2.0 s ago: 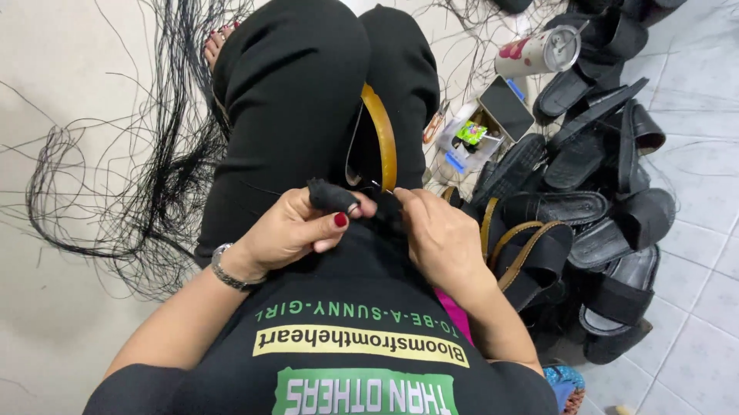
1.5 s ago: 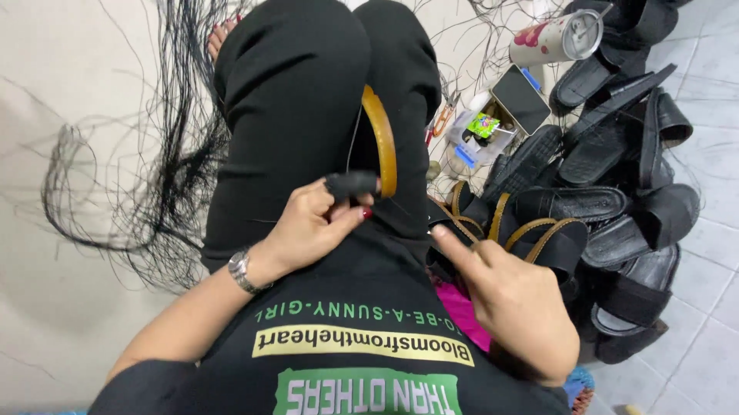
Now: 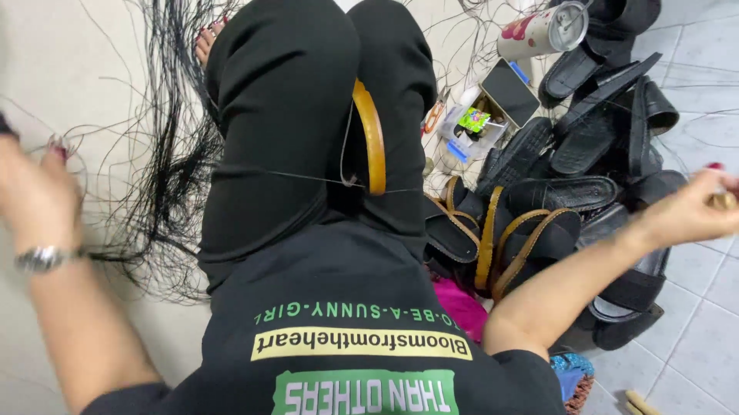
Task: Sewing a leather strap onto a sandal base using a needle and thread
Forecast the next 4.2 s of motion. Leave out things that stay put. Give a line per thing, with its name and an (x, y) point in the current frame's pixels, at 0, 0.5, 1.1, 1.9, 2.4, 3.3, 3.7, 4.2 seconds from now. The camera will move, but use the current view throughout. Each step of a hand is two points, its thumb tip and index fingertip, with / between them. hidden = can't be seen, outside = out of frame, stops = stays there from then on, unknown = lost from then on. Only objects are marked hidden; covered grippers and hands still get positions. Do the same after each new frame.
black sandal with tan sole: (365, 136) (357, 106) (372, 111) (372, 111) (372, 111) (378, 93) (384, 98) (377, 112)
wooden-handled sewing awl: (723, 201) (375, 151) (419, 202) (422, 181) (425, 182) (430, 185) (420, 180) (405, 187)
black sewing thread: (346, 182) (305, 167) (374, 182) (379, 163) (326, 165) (262, 146) (256, 168) (337, 170)
left hand: (56, 137)/(29, 133) (379, 187)/(350, 196) (355, 158)/(326, 189) (374, 146)/(339, 165) (139, 115)/(123, 108) (387, 160)/(376, 144) (385, 161)/(372, 148) (359, 216)/(366, 208)
right hand: (705, 170)/(710, 183) (375, 132)/(362, 94) (385, 185)/(383, 187) (389, 169)/(388, 174) (433, 256)/(407, 234) (429, 202)/(406, 160) (426, 196)/(400, 162) (412, 199)/(410, 182)

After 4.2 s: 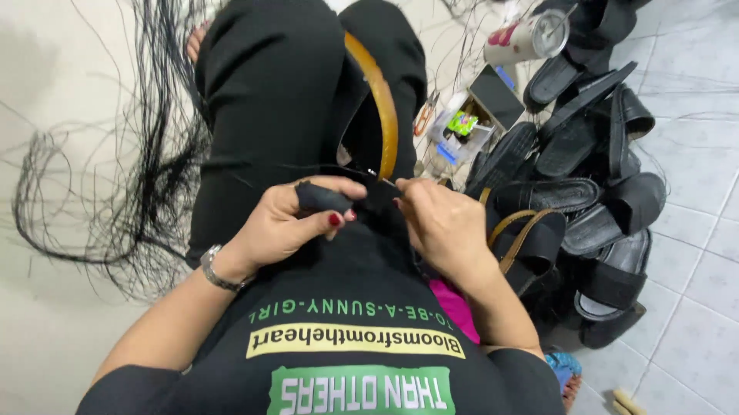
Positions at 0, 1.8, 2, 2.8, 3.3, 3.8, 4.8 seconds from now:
black sandal with tan sole: (372, 111) (372, 111) (372, 111) (372, 111) (372, 111) (372, 111) (371, 92)
wooden-handled sewing awl: (393, 184) (429, 234) (663, 227) (404, 205) (411, 199) (419, 193) (406, 177)
black sewing thread: (323, 168) (347, 188) (339, 176) (362, 186) (361, 207) (328, 175) hidden
left hand: (346, 215)/(353, 206) (276, 169)/(267, 164) (20, 99)/(19, 106) (358, 164)/(320, 187) (288, 178)/(277, 178) (320, 180)/(275, 139) (381, 174)/(355, 150)
right hand: (400, 196)/(397, 180) (431, 200)/(439, 202) (714, 223)/(698, 230) (372, 190)/(371, 197) (400, 280)/(372, 273) (410, 207)/(387, 176) (406, 195)/(387, 164)

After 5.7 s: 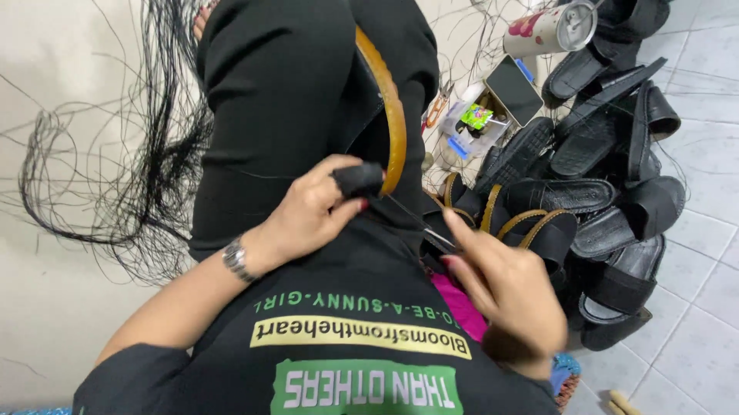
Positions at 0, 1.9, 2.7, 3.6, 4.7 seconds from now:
black sandal with tan sole: (379, 111) (379, 111) (379, 111) (379, 111) (374, 96)
wooden-handled sewing awl: (446, 243) (724, 252) (419, 202) (425, 201) (385, 187)
black sewing thread: (404, 210) (349, 180) (375, 186) (335, 182) hidden
left hand: (365, 209)/(365, 191) (39, 80)/(30, 93) (373, 161)/(334, 181) (324, 188)/(272, 77) (378, 188)/(357, 156)
right hand: (457, 258)/(441, 221) outside/(712, 256) (384, 185)/(386, 192) (418, 213)/(391, 182) (398, 211)/(384, 183)

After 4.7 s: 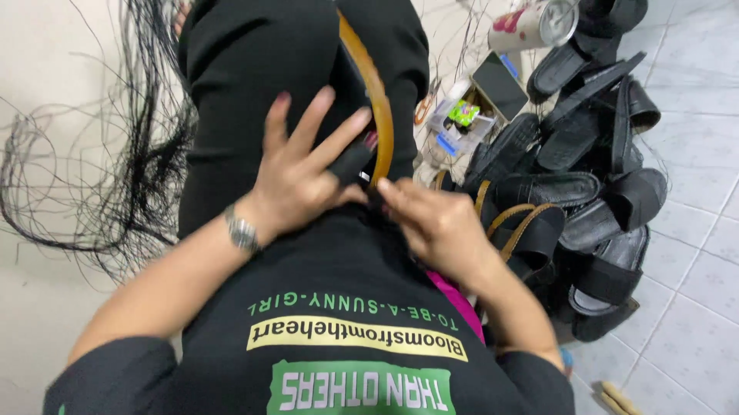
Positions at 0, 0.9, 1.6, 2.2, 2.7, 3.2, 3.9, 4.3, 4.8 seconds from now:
black sandal with tan sole: (369, 95) (364, 113) (364, 113) (364, 113) (364, 113) (364, 113) (364, 113) (367, 97) (370, 98)
wooden-handled sewing awl: (381, 187) (444, 251) (441, 216) (686, 242) (406, 221) (414, 244) (413, 209) (421, 204) (405, 191)
black sewing thread: hidden (390, 219) (387, 213) (337, 186) (361, 208) (371, 215) (329, 190) (239, 175) (235, 172)
left hand: (374, 188)/(353, 156) (357, 207)/(354, 187) (357, 200)/(352, 192) (64, 95)/(33, 98) (349, 192)/(318, 208) (359, 193)/(315, 203) (326, 202)/(286, 85) (369, 188)/(361, 154) (369, 187)/(352, 161)
right hand: (394, 211)/(380, 182) (419, 257)/(416, 220) (412, 218)/(409, 217) (689, 210)/(698, 212) (374, 211)/(373, 213) (373, 235)/(373, 237) (410, 228)/(382, 187) (421, 223)/(397, 174) (405, 208)/(385, 176)

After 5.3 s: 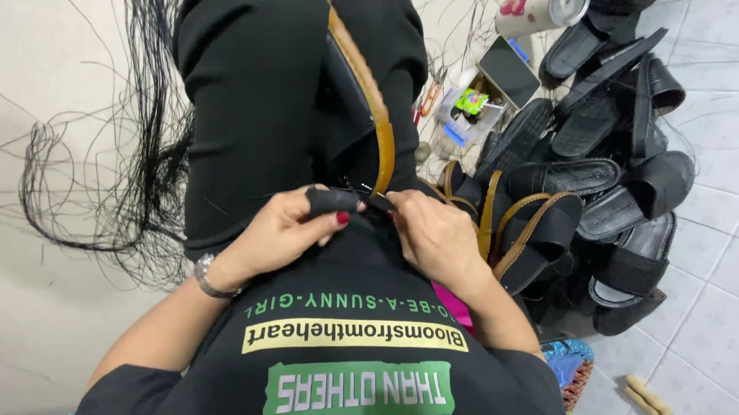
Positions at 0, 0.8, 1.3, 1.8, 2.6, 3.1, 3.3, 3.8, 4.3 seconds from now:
wooden-handled sewing awl: (383, 197) (427, 237) (438, 212) (591, 236) (401, 213) (386, 277) (396, 254) (416, 205) (411, 199)
black sewing thread: (351, 184) (378, 219) (384, 213) (312, 175) (357, 200) (363, 236) (302, 178) (351, 195) hidden
left hand: (345, 217)/(353, 212) (363, 204)/(352, 201) (349, 197)/(344, 195) (180, 132)/(157, 163) (357, 176)/(316, 189) (363, 210)/(318, 216) (207, 131)/(194, 132) (352, 210)/(360, 142) (368, 190)/(359, 162)
right hand: (394, 209)/(385, 194) (392, 243)/(395, 243) (410, 218)/(409, 219) (586, 193)/(610, 205) (367, 200)/(368, 208) (366, 263)/(363, 267) (422, 259)/(387, 240) (415, 223)/(386, 188) (411, 214)/(387, 180)

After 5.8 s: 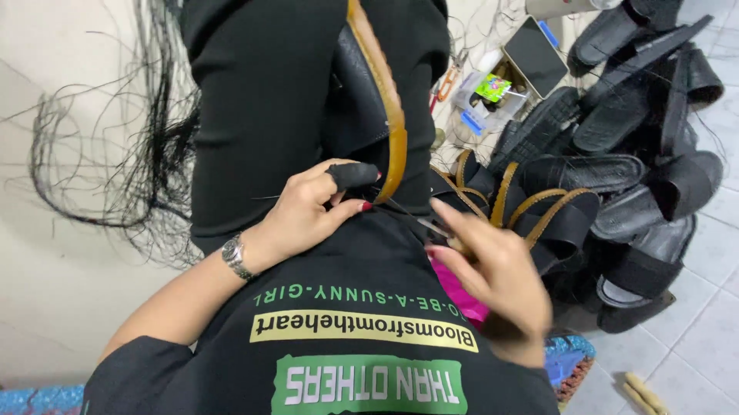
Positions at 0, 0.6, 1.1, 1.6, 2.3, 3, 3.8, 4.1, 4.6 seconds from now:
black sandal with tan sole: (369, 104) (369, 104) (369, 104) (369, 104) (369, 104) (369, 104) (370, 87) (367, 87) (364, 80)
wooden-handled sewing awl: (446, 236) (451, 202) (386, 241) (563, 251) (410, 215) (418, 208) (428, 198) (411, 191) (390, 182)
black sewing thread: (402, 210) (399, 205) (357, 195) (318, 166) (367, 207) (360, 207) (253, 176) (250, 175) hidden
left hand: (359, 205)/(370, 180) (372, 193)/(369, 172) (341, 191)/(335, 193) (226, 136)/(198, 161) (356, 184)/(322, 205) (315, 178)/(280, 190) (375, 182)/(364, 151) (376, 189)/(369, 144) (370, 183)/(351, 154)
right hand: (441, 246)/(433, 213) (421, 211)/(425, 212) (375, 222)/(361, 207) (564, 209)/(564, 227) (379, 205)/(381, 212) (408, 291)/(373, 289) (427, 211)/(404, 169) (425, 215)/(404, 179) (405, 203)/(387, 178)

